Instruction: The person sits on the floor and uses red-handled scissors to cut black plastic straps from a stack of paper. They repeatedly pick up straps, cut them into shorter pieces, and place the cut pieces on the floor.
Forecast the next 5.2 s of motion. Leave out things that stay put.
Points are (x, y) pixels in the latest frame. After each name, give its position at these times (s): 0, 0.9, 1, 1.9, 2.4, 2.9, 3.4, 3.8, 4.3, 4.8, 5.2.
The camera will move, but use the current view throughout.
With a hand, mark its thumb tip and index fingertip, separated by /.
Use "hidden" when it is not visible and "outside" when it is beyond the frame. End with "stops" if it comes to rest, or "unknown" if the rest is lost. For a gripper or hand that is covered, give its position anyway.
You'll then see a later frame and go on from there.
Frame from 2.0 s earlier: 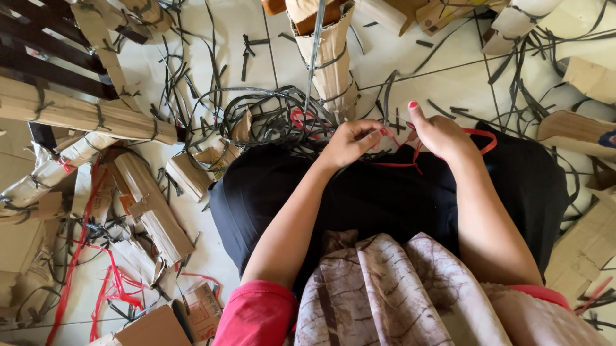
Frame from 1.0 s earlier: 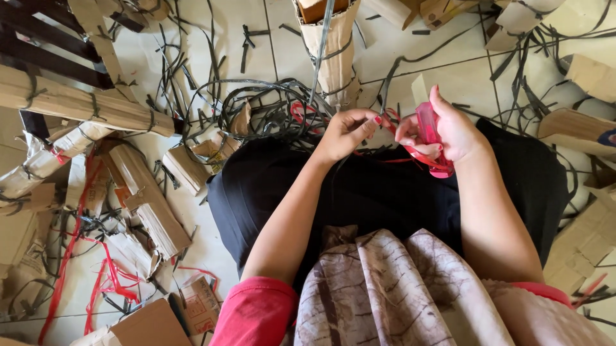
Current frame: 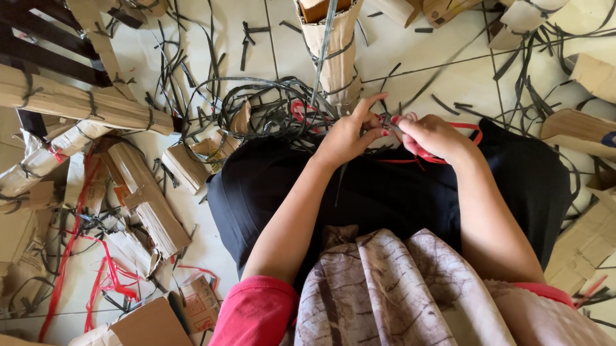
pink utility knife with red ribbon: (414, 140) (400, 127) (421, 124) (436, 127) (454, 113) (430, 119) (411, 128) (403, 152) (405, 144) (445, 130) (430, 135)
bunch of black plastic strap lengths: (385, 120) (370, 113) (350, 103) (374, 119) (363, 122) (325, 112) (371, 124) (374, 124) (368, 126) (355, 113) (363, 115)
left hand: (387, 131)/(387, 96) (367, 108)/(374, 111) (359, 107)/(361, 111) (375, 124)/(377, 143) (364, 127)/(367, 129) (336, 118)/(342, 101) (383, 129)/(382, 125) (381, 140)/(389, 106) (378, 124)/(381, 127) (360, 114)/(364, 117) (370, 114)/(379, 119)
right hand: (393, 116)/(416, 155) (383, 140)/(401, 150) (393, 135)/(406, 148) (443, 82)/(425, 124) (461, 68)/(442, 108) (421, 92)/(419, 128) (406, 101)/(407, 138) (386, 130)/(413, 166) (393, 125)/(413, 161) (421, 128)/(428, 154) (408, 126)/(417, 149)

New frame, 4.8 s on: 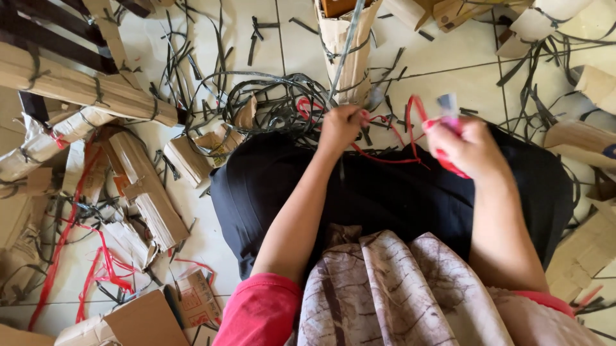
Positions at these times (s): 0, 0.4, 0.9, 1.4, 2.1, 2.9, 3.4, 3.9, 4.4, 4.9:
pink utility knife with red ribbon: (450, 133) (434, 138) (427, 128) (409, 140) (410, 143) (412, 147) (411, 145) (417, 152) (409, 152) (407, 145)
bunch of black plastic strap lengths: (360, 113) (369, 115) (397, 153) (362, 111) (386, 122) (389, 125) (391, 118) (390, 127) (375, 120) (386, 122)
left hand: (365, 115)/(369, 117) (376, 114)/(385, 120) (401, 164)/(408, 156) (378, 114)/(379, 116) (386, 134)/(387, 144) (382, 137)/(383, 118) (383, 137)/(381, 114) (398, 142)/(405, 112) (379, 128)/(377, 140) (383, 125)/(386, 128)
right hand: (426, 130)/(432, 156) (412, 129)/(420, 152) (398, 111)/(406, 123) (382, 154)/(387, 156) (408, 113)/(404, 142) (397, 126)/(415, 153) (402, 123)/(420, 150) (397, 131)/(417, 159) (393, 142)/(396, 155) (388, 132)/(392, 149)

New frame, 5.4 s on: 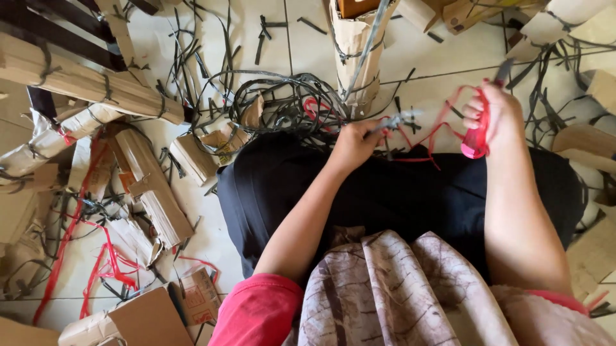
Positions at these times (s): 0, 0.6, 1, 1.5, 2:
pink utility knife with red ribbon: (483, 113) (413, 132) stops
bunch of black plastic strap lengths: (385, 124) (388, 118) (390, 108) (385, 117) outside
left hand: (381, 134)/(385, 137) (393, 124)/(386, 93) (386, 121)/(395, 107) (377, 137)/(375, 134) (347, 124)/(357, 117)
right hand: (474, 86)/(474, 97) (400, 123)/(398, 109) (420, 101)/(408, 109) (320, 121)/(325, 129) outside

